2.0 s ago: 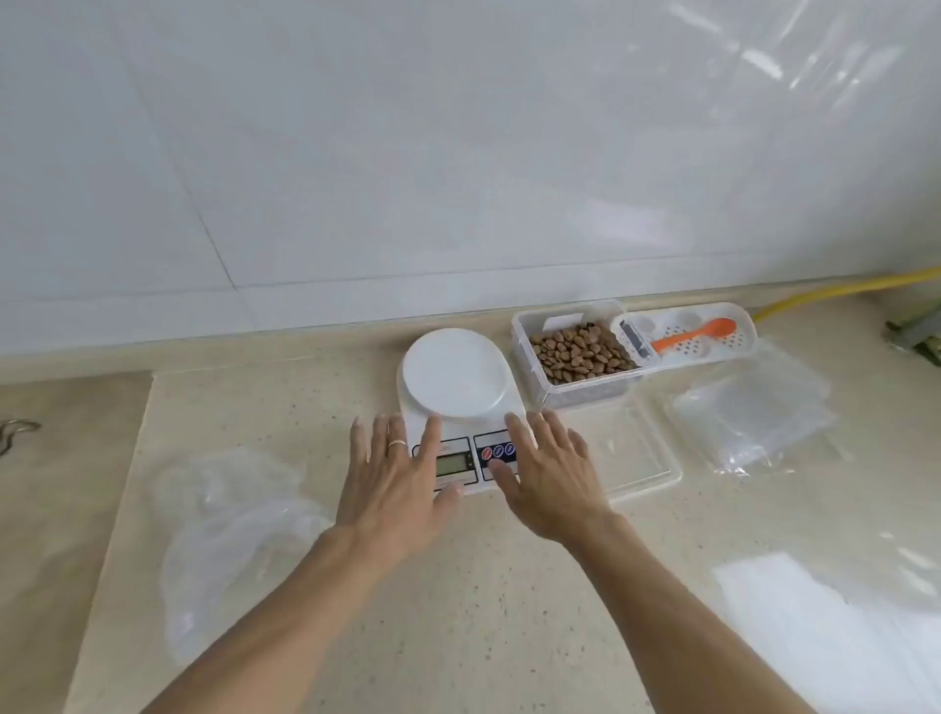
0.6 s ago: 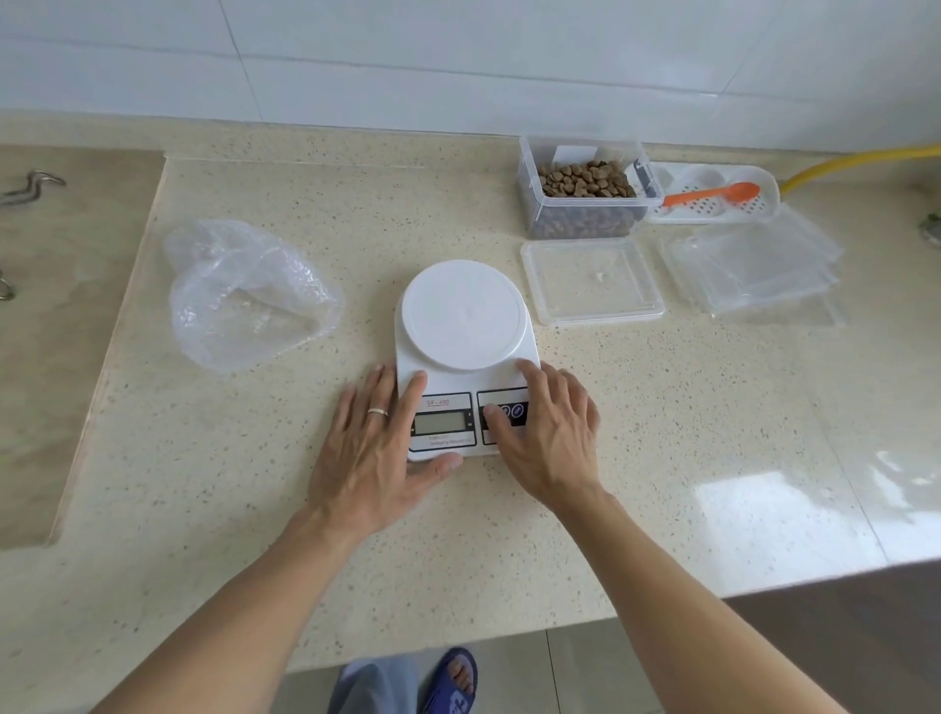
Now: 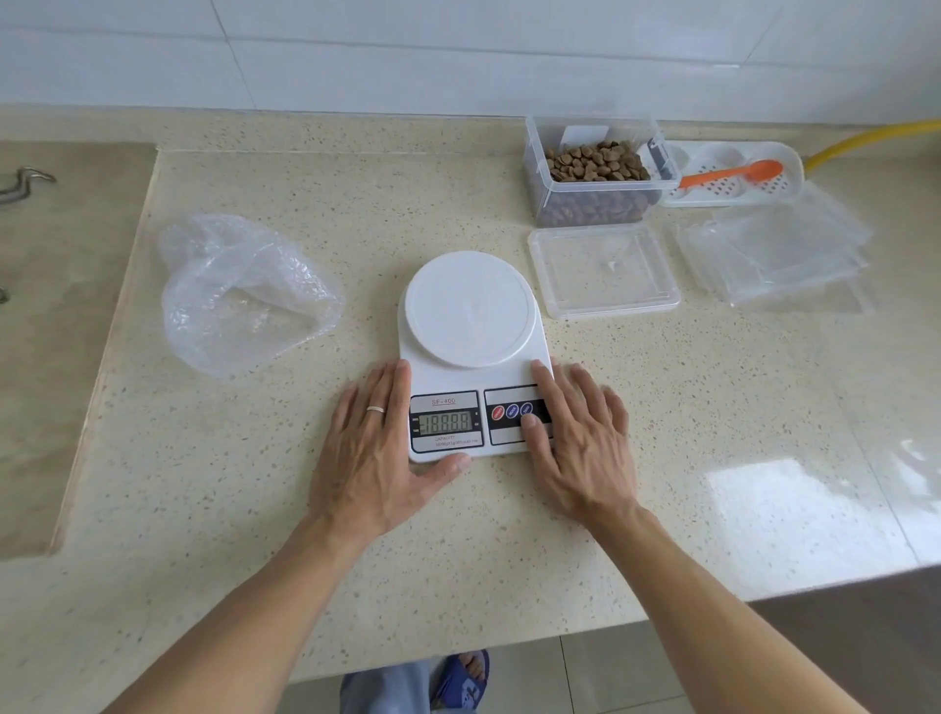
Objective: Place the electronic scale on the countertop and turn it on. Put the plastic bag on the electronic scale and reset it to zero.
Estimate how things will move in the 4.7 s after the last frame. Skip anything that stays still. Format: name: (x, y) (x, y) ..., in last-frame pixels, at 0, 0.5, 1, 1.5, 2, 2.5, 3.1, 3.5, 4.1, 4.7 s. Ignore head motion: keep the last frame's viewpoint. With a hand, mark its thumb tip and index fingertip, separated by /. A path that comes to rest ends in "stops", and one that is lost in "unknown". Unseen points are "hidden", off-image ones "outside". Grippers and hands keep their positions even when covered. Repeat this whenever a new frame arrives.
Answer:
clear plastic bag: (776, 246) (776, 246) (776, 246) (776, 246) (776, 246) (776, 246) (776, 246) (789, 240) (669, 241) (477, 299)
left hand: (465, 451)/(398, 363) (464, 451)/(396, 361) (464, 451)/(396, 361) (464, 452)/(396, 363) (463, 452)/(397, 364) (539, 359)/(495, 294) (778, 237)/(742, 181) (756, 204)/(751, 208) (625, 175)/(652, 177) (397, 244)/(397, 251)
right hand: (532, 410)/(540, 360) (535, 408)/(540, 359) (536, 408)/(541, 360) (530, 400)/(551, 357) (532, 397)/(548, 356) (609, 349)/(633, 310) (802, 250)/(821, 219) (794, 248)/(807, 216) (734, 204)/(732, 199) (557, 268)/(567, 255)

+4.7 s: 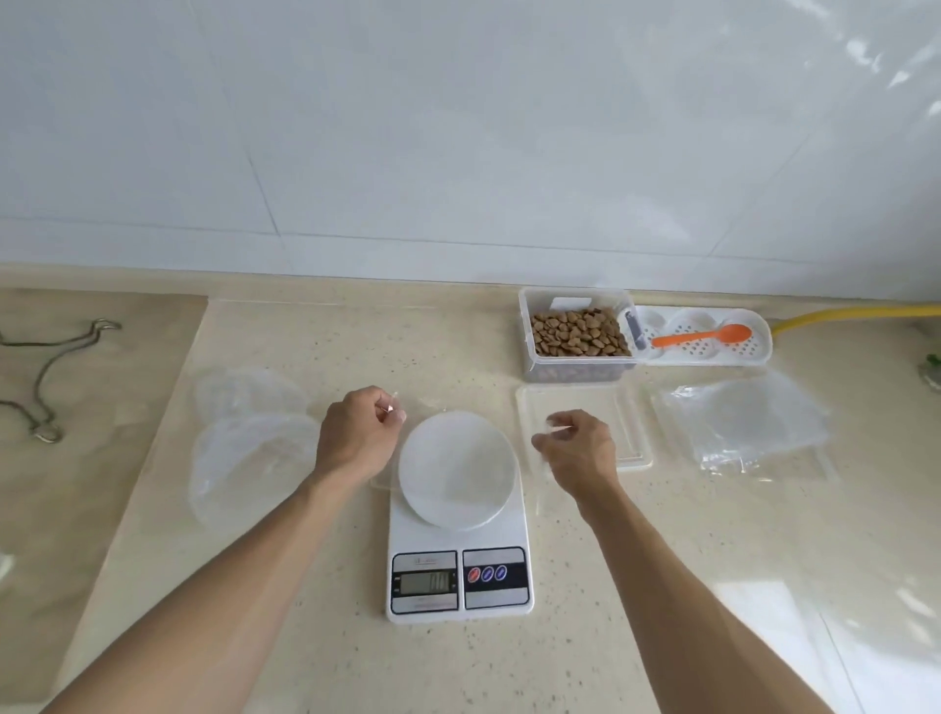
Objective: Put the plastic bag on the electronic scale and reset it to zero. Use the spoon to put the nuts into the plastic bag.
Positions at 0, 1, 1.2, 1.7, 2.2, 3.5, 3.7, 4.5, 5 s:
orange plastic spoon: (703, 336) (703, 336) (703, 336) (703, 336) (703, 336) (689, 340) (691, 338) (689, 325) (603, 420)
left hand: (397, 410)/(397, 414) (428, 625)/(392, 547) (437, 615)/(390, 537) (436, 609)/(389, 534) (446, 578)/(414, 501) (703, 354)/(679, 314) (707, 347)/(684, 307) (658, 344)/(651, 368) (506, 400)/(512, 376)
right hand: (537, 435)/(548, 420) (498, 619)/(511, 562) (506, 643)/(517, 574) (496, 626)/(501, 570) (522, 580)/(535, 525) (702, 338)/(691, 335) (707, 351)/(706, 348) (664, 329)/(647, 360) (584, 445)/(590, 438)

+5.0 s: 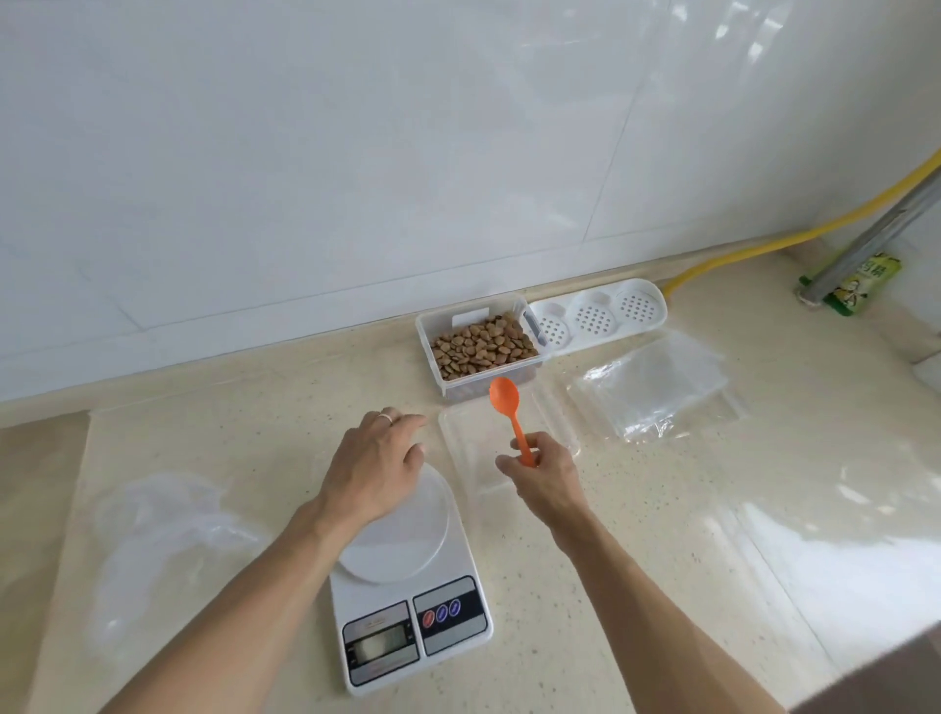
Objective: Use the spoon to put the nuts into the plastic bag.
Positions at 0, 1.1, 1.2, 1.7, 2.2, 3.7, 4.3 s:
orange plastic spoon: (518, 428) (512, 399) (511, 394) (484, 393) (516, 352) (493, 308) (528, 339)
clear plastic bag: (400, 498) (439, 485) (437, 485) (452, 451) (432, 402) (455, 355) (438, 357)
left hand: (417, 438)/(421, 410) (406, 425)/(422, 445) (405, 417)/(415, 439) (478, 499)/(450, 370) (450, 427)/(425, 361) (467, 359)/(450, 336) (446, 376)/(410, 311)
right hand: (504, 459)/(510, 449) (499, 433)/(493, 428) (497, 436)/(489, 427) (464, 436)/(459, 424) (537, 375)/(518, 373) (511, 298)/(505, 301) (544, 333)/(537, 336)

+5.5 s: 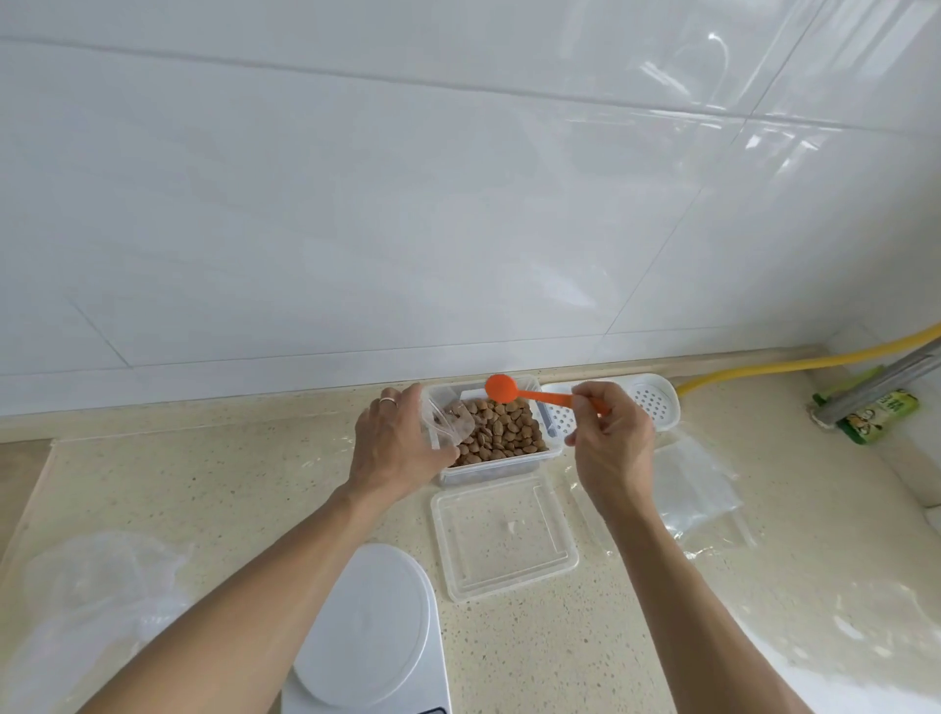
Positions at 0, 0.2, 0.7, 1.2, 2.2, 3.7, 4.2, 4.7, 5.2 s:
orange plastic spoon: (553, 397) (547, 425) (541, 440) (501, 418) (545, 444) (591, 709) (550, 691) stops
clear plastic bag: (448, 427) (439, 430) (446, 433) (454, 431) (448, 432) (487, 647) (521, 659) (449, 630) (385, 623)
left hand: (454, 443)/(423, 387) (442, 456)/(414, 388) (456, 457)/(420, 389) (466, 443)/(442, 411) (457, 455)/(422, 382) outside/(488, 623) outside/(509, 622) (404, 623)/(412, 623) (341, 573)/(359, 561)
right hand: (580, 398)/(568, 394) (566, 421)/(551, 425) (572, 444)/(565, 436) (530, 413)/(515, 415) (574, 447)/(567, 439) outside (609, 636)/(594, 643) (525, 580)/(510, 595) (473, 584)/(470, 585)

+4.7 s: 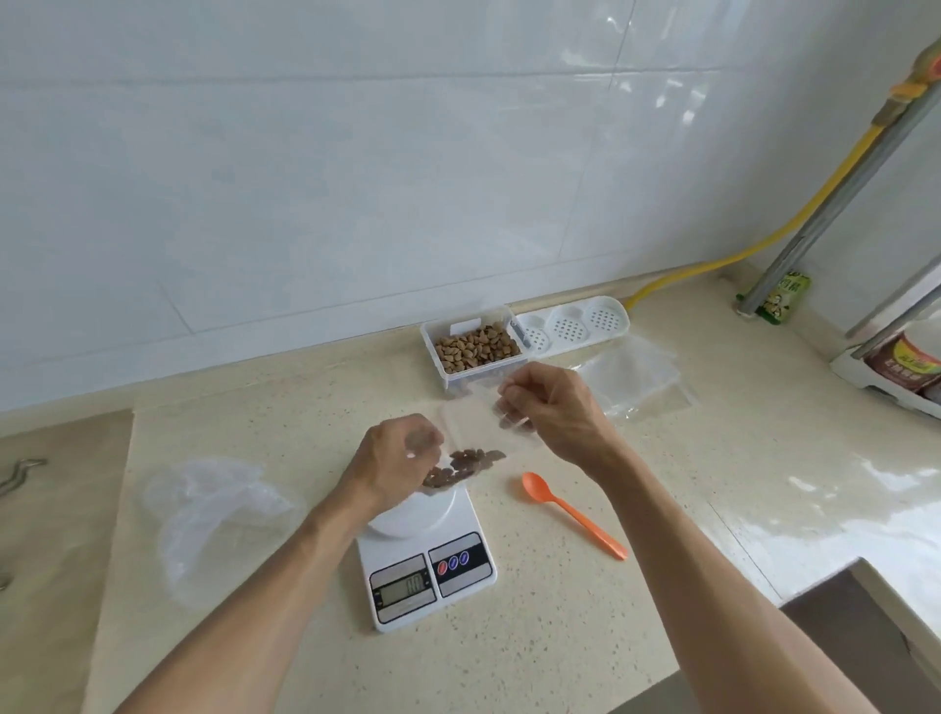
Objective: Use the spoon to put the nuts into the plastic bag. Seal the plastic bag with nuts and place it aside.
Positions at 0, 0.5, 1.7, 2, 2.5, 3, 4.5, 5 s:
clear plastic bag: (468, 442) (423, 478) (402, 483) (402, 483) (441, 475) (422, 464) (501, 399) (591, 382)
left hand: (436, 446)/(442, 445) (384, 444)/(395, 437) (379, 507)/(352, 460) (382, 501)/(355, 455) (439, 430)/(425, 398) (446, 388)/(451, 396) (515, 325)/(516, 336) (601, 315)/(601, 325)
right hand: (510, 388)/(502, 398) (482, 438)/(479, 437) (429, 451)/(436, 407) (430, 446)/(437, 405) (512, 437)/(515, 447) (481, 448)/(482, 444) (527, 331)/(531, 343) (636, 330)/(629, 344)

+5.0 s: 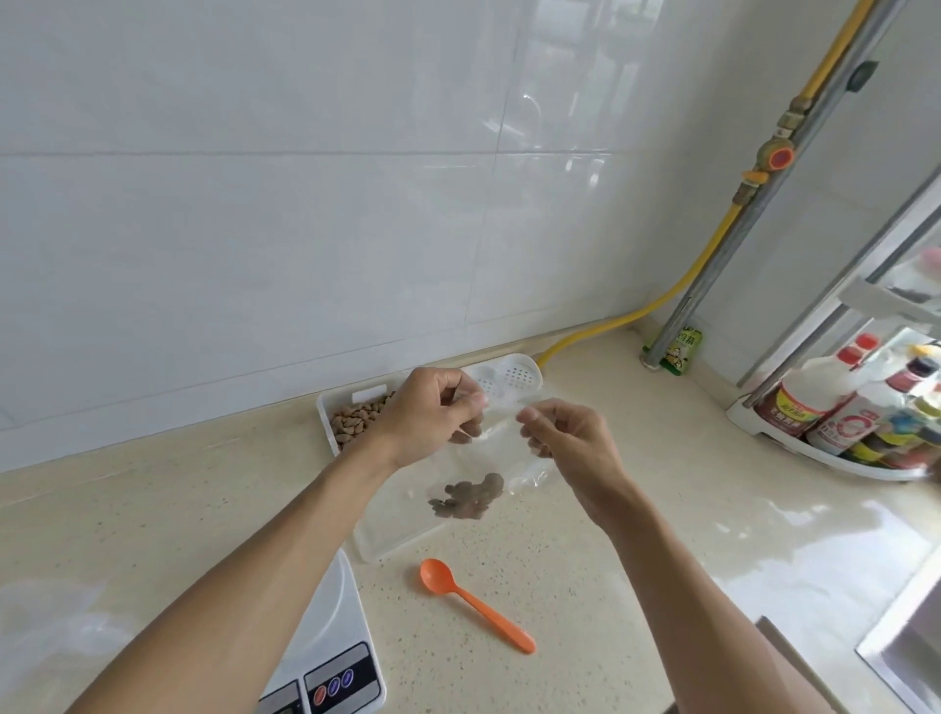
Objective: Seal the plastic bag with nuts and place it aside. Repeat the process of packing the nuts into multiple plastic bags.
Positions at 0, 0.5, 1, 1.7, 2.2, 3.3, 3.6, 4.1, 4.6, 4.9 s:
clear plastic bag: (478, 468) (621, 433) (678, 472) (662, 425) (670, 426) stops
clear plastic bag: (533, 438) (533, 438) (533, 438) (533, 438) (533, 438) (563, 420) (530, 428) (292, 560) (280, 586) (280, 586)
left hand: (483, 397)/(483, 408) (624, 391)/(623, 398) (641, 416)/(635, 386) (655, 443)/(656, 419) (638, 418)/(629, 397) (526, 395)/(526, 399) (499, 401)/(501, 399) (232, 546)/(245, 528) (229, 557)/(219, 526) (254, 660)/(230, 615)
right hand: (520, 411)/(515, 425) (648, 392)/(643, 407) (695, 457)/(695, 454) (677, 446)/(686, 426) (652, 427)/(656, 418) (600, 405)/(590, 400) (559, 395)/(559, 393) (375, 526)/(375, 520) (376, 542)/(397, 522) (343, 626)/(351, 588)

